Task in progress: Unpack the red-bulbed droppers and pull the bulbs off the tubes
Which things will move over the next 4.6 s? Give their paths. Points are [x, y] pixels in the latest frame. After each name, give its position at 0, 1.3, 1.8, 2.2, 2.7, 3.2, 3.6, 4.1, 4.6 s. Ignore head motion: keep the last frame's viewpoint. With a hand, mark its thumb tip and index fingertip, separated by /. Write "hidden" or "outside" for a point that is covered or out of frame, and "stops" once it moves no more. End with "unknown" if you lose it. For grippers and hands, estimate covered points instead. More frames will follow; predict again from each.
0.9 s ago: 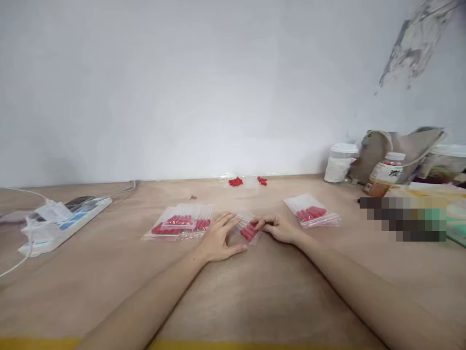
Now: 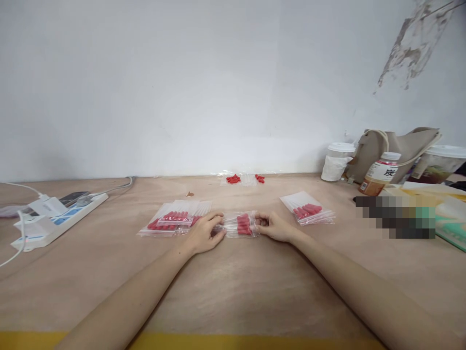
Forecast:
bunch of red-bulbed droppers: [241, 229] [240, 227] [246, 224] [251, 223] [255, 226] [254, 228] [256, 228] [265, 226] [269, 226]
left hand: [224, 231]/[226, 226] [228, 230]/[232, 225] [228, 230]/[231, 227] [229, 230]/[232, 228] [228, 229]/[232, 228] [229, 230]/[233, 227] [228, 229]/[233, 226] stops
right hand: [252, 230]/[250, 227] [249, 234]/[249, 227] [248, 230]/[250, 227] [253, 232]/[252, 224] [261, 223]/[262, 218] [258, 225]/[255, 218] [261, 233]/[257, 227] [271, 232]/[268, 225] [275, 231]/[272, 225]

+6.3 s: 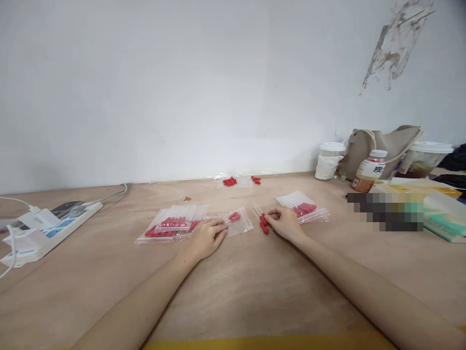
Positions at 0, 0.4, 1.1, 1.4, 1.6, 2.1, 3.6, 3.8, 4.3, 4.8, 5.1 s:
clear zip bag: [235, 224] [235, 223] [235, 224] [235, 223] [235, 224] [235, 223] [231, 244] [232, 243] [234, 241] [232, 238] [229, 238]
bunch of red-bulbed droppers: [232, 219] [231, 218] [232, 219] [232, 218] [231, 219] [232, 220] [236, 238] [238, 242] [256, 224] [263, 217] [264, 216]
left hand: [225, 230]/[230, 227] [226, 230]/[230, 227] [225, 230]/[230, 226] [226, 230]/[231, 226] [225, 230]/[230, 227] [226, 230]/[231, 226] [224, 250]/[232, 231] [223, 251]/[231, 231] [223, 250]/[230, 233] [223, 249]/[227, 236] [223, 245]/[225, 237]
right hand: [267, 215]/[268, 216] [258, 238]/[256, 218] [261, 230]/[259, 222] [263, 228]/[259, 217] [265, 223]/[261, 215] [259, 225]/[260, 217] [241, 242]/[245, 232] [245, 244]/[249, 236] [266, 218]/[263, 214] [262, 208]/[256, 205] [253, 222]/[249, 220]

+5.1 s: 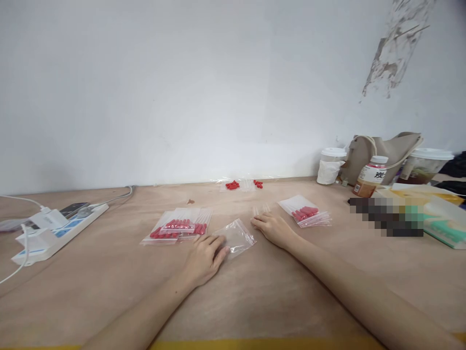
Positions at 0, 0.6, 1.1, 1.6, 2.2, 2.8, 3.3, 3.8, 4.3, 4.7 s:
clear zip bag: [233, 240] [228, 245] [192, 197] [188, 205] stops
clear zip bag: [180, 220] [180, 220] [180, 220] [184, 219] [216, 222] [226, 225] stops
left hand: [227, 247]/[229, 239] [226, 236]/[217, 231] [186, 203]/[180, 203] [185, 218]/[183, 214] [225, 233]/[225, 236] [229, 235]/[232, 239] [231, 236]/[228, 239] [234, 234]/[235, 236] [231, 232]/[233, 237] [229, 230]/[231, 236]
right hand: [256, 225]/[252, 223] [270, 217]/[267, 218] [271, 221]/[268, 221] [273, 220]/[270, 219] [273, 222]/[270, 221] [262, 231]/[257, 229] [242, 234]/[236, 232] [242, 234]/[238, 237] [237, 235]/[234, 238] [236, 238]/[234, 243]

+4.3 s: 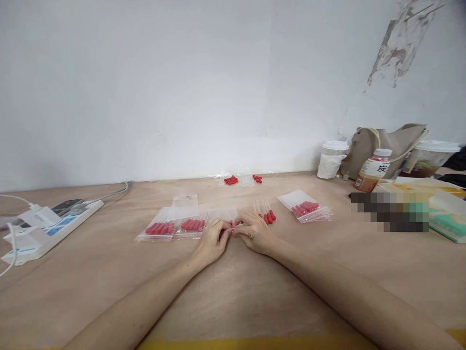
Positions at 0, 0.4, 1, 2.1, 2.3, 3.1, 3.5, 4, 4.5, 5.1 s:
clear zip bag: [222, 221] [222, 221] [221, 228] [235, 248] [236, 249] [239, 251] [239, 250] stops
bunch of red-bulbed droppers: hidden hidden hidden [240, 244] [243, 244] [252, 243] [248, 243] [247, 239] [251, 236] [253, 235]
left hand: [230, 229]/[232, 234] [227, 227]/[229, 233] [236, 240]/[239, 243] [226, 255]/[232, 241] [225, 255]/[232, 241] [225, 254]/[231, 240] stops
right hand: [236, 232]/[232, 235] [235, 235]/[232, 240] [242, 232]/[239, 230] [248, 252]/[248, 241] [246, 256]/[245, 242] [265, 262]/[254, 240] [256, 243]/[252, 238] [244, 249]/[244, 242] [253, 240]/[253, 234] [251, 247]/[255, 237]

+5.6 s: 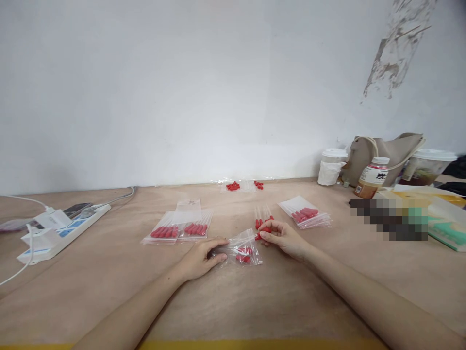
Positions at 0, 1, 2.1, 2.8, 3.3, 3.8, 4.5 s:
bunch of red-bulbed droppers: [253, 238] [246, 216] [254, 217] [256, 219] [252, 218] stops
bunch of red-bulbed droppers: [240, 255] [241, 257] [241, 257] [241, 257] [241, 257] [240, 259] [250, 257]
left hand: [224, 256]/[231, 242] [233, 229]/[237, 223] [257, 228]/[253, 213] [256, 218]/[250, 210] [248, 219]/[248, 220] [230, 264]/[243, 250] [232, 266]/[242, 248]
right hand: [261, 234]/[261, 233] [248, 222]/[245, 222] [269, 226]/[266, 220] [267, 228]/[265, 224] [269, 228]/[266, 221] [250, 265]/[249, 258] [258, 263]/[258, 257]

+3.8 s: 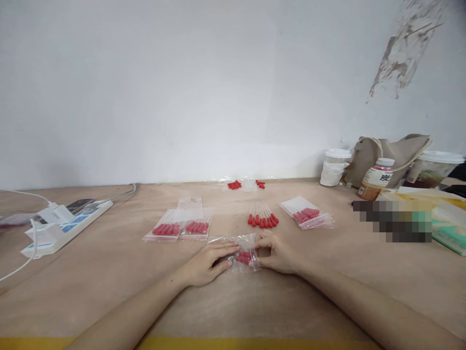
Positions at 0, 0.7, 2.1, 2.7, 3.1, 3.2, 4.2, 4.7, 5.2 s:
clear zip bag: [236, 253] [239, 255] [223, 264] [188, 206] stops
clear zip bag: [197, 224] [197, 224] [197, 224] [197, 224] [197, 224] [197, 224] [225, 226] stops
bunch of red-bulbed droppers: [240, 258] [251, 256] [268, 219] [270, 215] [272, 216] stops
left hand: [231, 263]/[244, 250] [232, 265]/[243, 247] [218, 249]/[218, 244] [181, 205]/[180, 199] unknown
right hand: [251, 265]/[249, 258] [259, 262]/[259, 257] [267, 223]/[259, 219] [266, 225]/[263, 221] [267, 223]/[267, 211] [267, 223]/[267, 209] [238, 235]/[238, 236] [239, 237]/[236, 237] [237, 238]/[233, 242]

